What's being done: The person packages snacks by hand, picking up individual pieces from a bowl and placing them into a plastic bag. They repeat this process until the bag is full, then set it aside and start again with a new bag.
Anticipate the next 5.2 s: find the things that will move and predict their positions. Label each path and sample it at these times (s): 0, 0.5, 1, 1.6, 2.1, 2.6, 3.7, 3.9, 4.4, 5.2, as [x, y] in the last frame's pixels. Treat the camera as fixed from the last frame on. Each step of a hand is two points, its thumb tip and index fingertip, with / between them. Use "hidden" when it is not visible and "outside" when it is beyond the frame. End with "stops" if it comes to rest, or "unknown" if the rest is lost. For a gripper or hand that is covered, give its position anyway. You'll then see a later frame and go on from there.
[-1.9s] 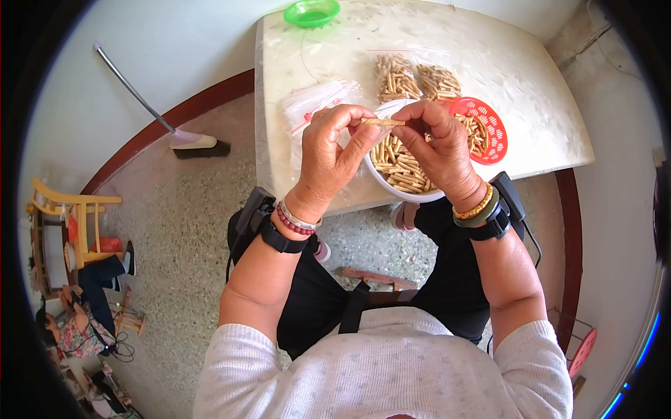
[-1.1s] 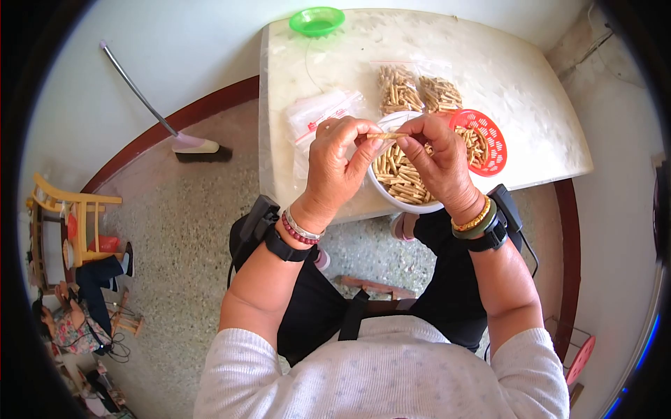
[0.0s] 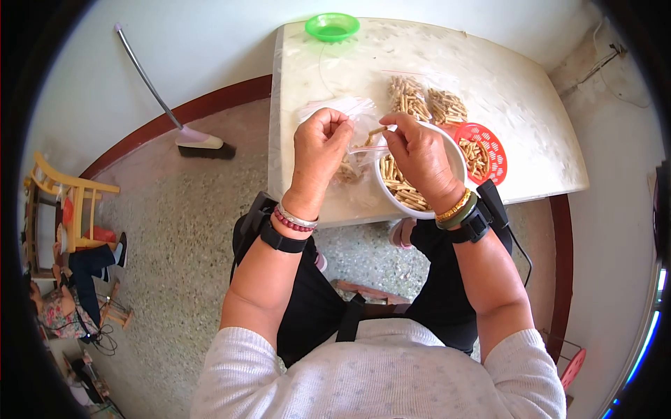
clear zip bag partly filled with snacks: [356, 155] [362, 149] [378, 145] [380, 146] [398, 142] [374, 148] stops
tan snack stick: [377, 131] [362, 144] hidden hidden hidden hidden hidden hidden hidden hidden
tan snack stick: hidden hidden hidden hidden [424, 147] [430, 179] [420, 170] [421, 170] [426, 168] [423, 164]
left hand: [349, 123]/[348, 126] [355, 125]/[355, 129] [376, 134]/[374, 138] [380, 132]/[379, 134] [413, 167]/[410, 154] [426, 186]/[425, 183] [415, 174]/[425, 182] [415, 176]/[424, 185] [420, 178]/[422, 178] [411, 169]/[417, 183]
right hand: [388, 133]/[390, 124] [448, 112]/[447, 103] [416, 146]/[407, 137] [413, 155]/[413, 154] [428, 152]/[429, 149] [439, 183]/[436, 178] [444, 149]/[432, 149] [434, 161]/[423, 155] [433, 151]/[435, 161] [434, 156]/[426, 154]

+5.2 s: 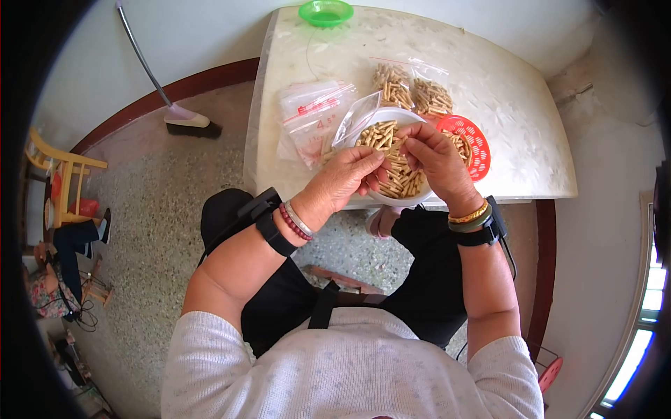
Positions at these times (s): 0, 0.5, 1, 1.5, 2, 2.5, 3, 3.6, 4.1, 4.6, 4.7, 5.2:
tan snack stick: [394, 148] [393, 148] [392, 151] [373, 109] [344, 118] hidden hidden hidden hidden hidden hidden hidden
tan snack stick: hidden hidden hidden hidden hidden hidden hidden [410, 134] [391, 146] [391, 143] [391, 142] [400, 122]
left hand: [381, 152]/[387, 168] [381, 155]/[382, 159] [382, 161]/[378, 158] [346, 111]/[337, 98] [327, 99]/[327, 104] [330, 100]/[331, 102] [344, 106]/[336, 97] [387, 157]/[397, 180] [377, 146]/[384, 168] [384, 152]/[383, 156] [384, 151]/[383, 156] [384, 164]/[381, 173]
right hand: [406, 140]/[398, 138] [410, 145]/[401, 140] [404, 138]/[404, 157] [383, 112]/[388, 107] [356, 110]/[365, 108] [397, 95]/[389, 90] [367, 155]/[369, 154] [424, 128]/[417, 123] [403, 145]/[394, 135] [401, 146]/[393, 134] [399, 147]/[394, 136] [411, 119]/[408, 119]

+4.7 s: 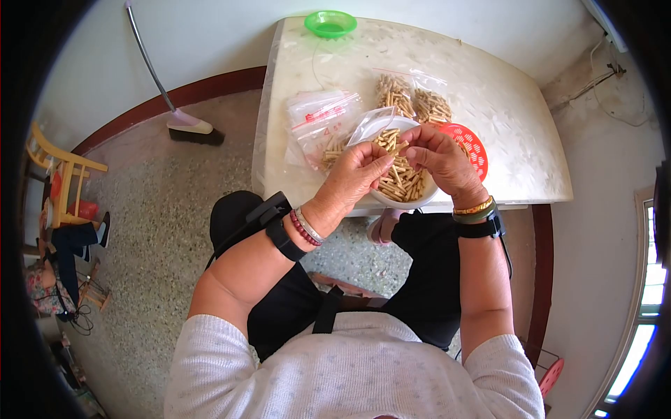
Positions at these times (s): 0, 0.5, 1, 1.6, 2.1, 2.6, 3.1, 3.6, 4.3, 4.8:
tan snack stick: [398, 148] [407, 129] [386, 116] [358, 127] hidden hidden hidden hidden hidden hidden
tan snack stick: hidden hidden hidden hidden hidden hidden hidden [405, 143] [392, 150] [388, 152]
left hand: [392, 156]/[391, 160] [392, 168]/[389, 176] [358, 127]/[367, 121] [337, 120]/[346, 112] [331, 116]/[339, 102] [354, 129]/[362, 113] [371, 153]/[387, 144] [384, 163]/[390, 169] [384, 156]/[386, 164] [385, 161]/[381, 159]
right hand: [406, 151]/[401, 141] [417, 126]/[414, 126] [400, 112]/[398, 109] [367, 123]/[370, 115] [390, 107]/[388, 96] [391, 167]/[388, 166] [389, 174]/[398, 169] [415, 133]/[405, 134] [408, 145]/[399, 135] [401, 150]/[392, 140]

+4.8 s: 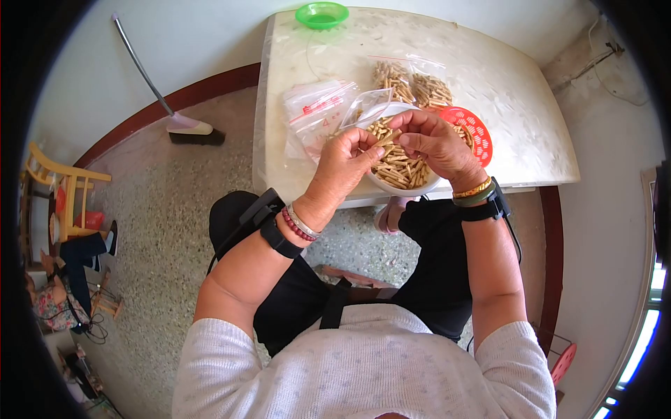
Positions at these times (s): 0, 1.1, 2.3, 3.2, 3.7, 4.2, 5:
tan snack stick: hidden hidden hidden [410, 132] [392, 142] [389, 140] [386, 143]
left hand: [384, 148]/[380, 146] [345, 114]/[343, 123] [358, 112]/[355, 111] [386, 146]/[400, 155] [376, 138]/[389, 160] [375, 140]/[385, 148] [380, 148]/[381, 153]
right hand: [399, 136]/[390, 126] [407, 111]/[407, 117] [389, 148]/[388, 145] [420, 120]/[411, 118] [406, 139]/[396, 134] [405, 145]/[394, 131] [394, 146]/[386, 137]

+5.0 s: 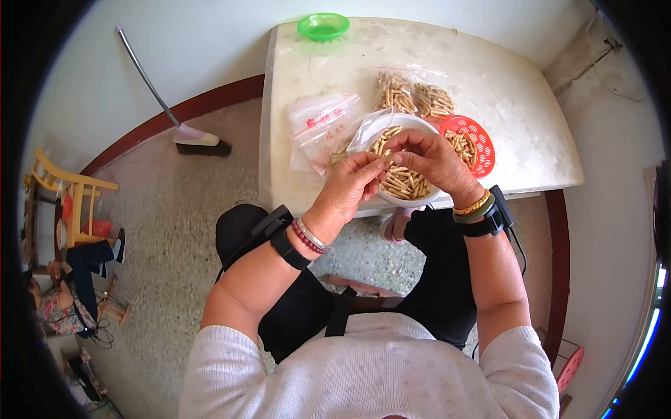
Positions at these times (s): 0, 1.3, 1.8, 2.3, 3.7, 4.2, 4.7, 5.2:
tan snack stick: [387, 156] [376, 125] [354, 135] hidden hidden hidden hidden hidden
left hand: [381, 160]/[383, 165] [359, 124]/[353, 119] [345, 123]/[344, 124] [369, 134]/[367, 133] [389, 158]/[404, 174] [393, 168]/[395, 175] [387, 160]/[396, 175] [384, 160]/[392, 175]
right hand: [394, 159]/[387, 150] [387, 116]/[389, 117] [365, 123]/[361, 115] [413, 158]/[411, 154] [416, 150]/[411, 144] [411, 147]/[401, 143] [408, 147]/[399, 142] [406, 151]/[396, 142]

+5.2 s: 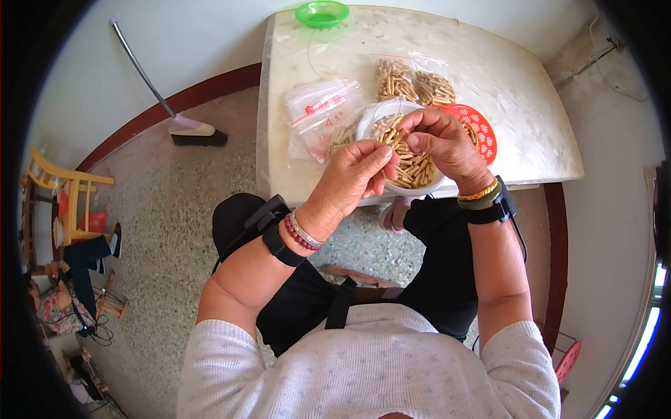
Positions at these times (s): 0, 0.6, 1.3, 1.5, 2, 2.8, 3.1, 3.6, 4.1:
clear zip bag partly filled with snacks: [356, 128] [356, 128] [356, 128] [356, 128] [356, 128] [354, 121] [360, 138] [372, 134] [368, 142]
tan snack stick: [396, 141] [394, 145] [392, 143] [398, 145] [393, 110] hidden hidden hidden hidden
left hand: [388, 147]/[396, 163] [382, 143]/[395, 168] [374, 135]/[391, 164] [380, 140]/[389, 161] [374, 124]/[357, 117] [351, 107]/[352, 111] [366, 120]/[364, 120] [370, 122]/[364, 111] [374, 110]/[386, 130]
right hand: [411, 138]/[400, 129] [406, 136]/[400, 129] [407, 137]/[399, 131] [408, 138]/[400, 128] [401, 108]/[402, 105] [402, 97]/[398, 96] [403, 153]/[400, 153] [406, 140]/[401, 139] [414, 118]/[413, 107]

